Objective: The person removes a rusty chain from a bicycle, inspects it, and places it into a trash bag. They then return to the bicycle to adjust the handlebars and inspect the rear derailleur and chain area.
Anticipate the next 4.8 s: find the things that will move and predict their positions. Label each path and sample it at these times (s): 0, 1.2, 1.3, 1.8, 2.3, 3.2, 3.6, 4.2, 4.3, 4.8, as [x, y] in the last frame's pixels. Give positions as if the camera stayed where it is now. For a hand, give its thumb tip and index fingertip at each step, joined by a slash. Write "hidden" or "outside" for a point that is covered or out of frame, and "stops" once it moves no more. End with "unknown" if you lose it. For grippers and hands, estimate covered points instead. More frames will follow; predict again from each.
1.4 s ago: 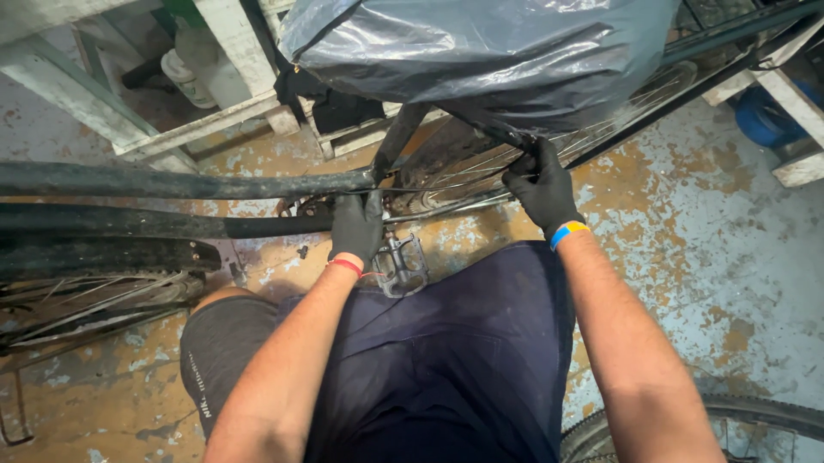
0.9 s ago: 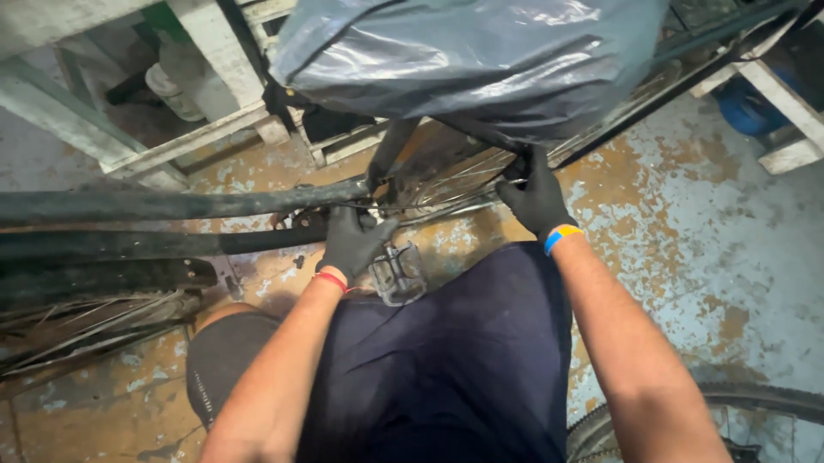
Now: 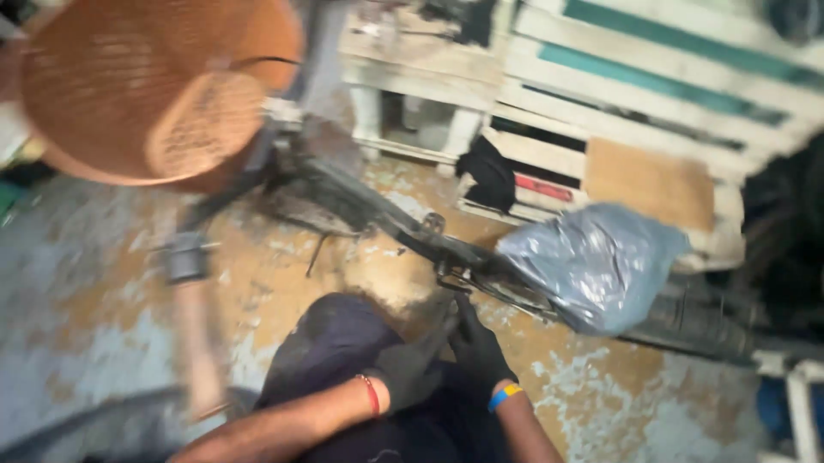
left hand: [444, 373]/[453, 327] outside outside outside outside outside outside outside outside outside
right hand: [450, 331]/[459, 292] outside outside outside outside outside outside outside outside outside

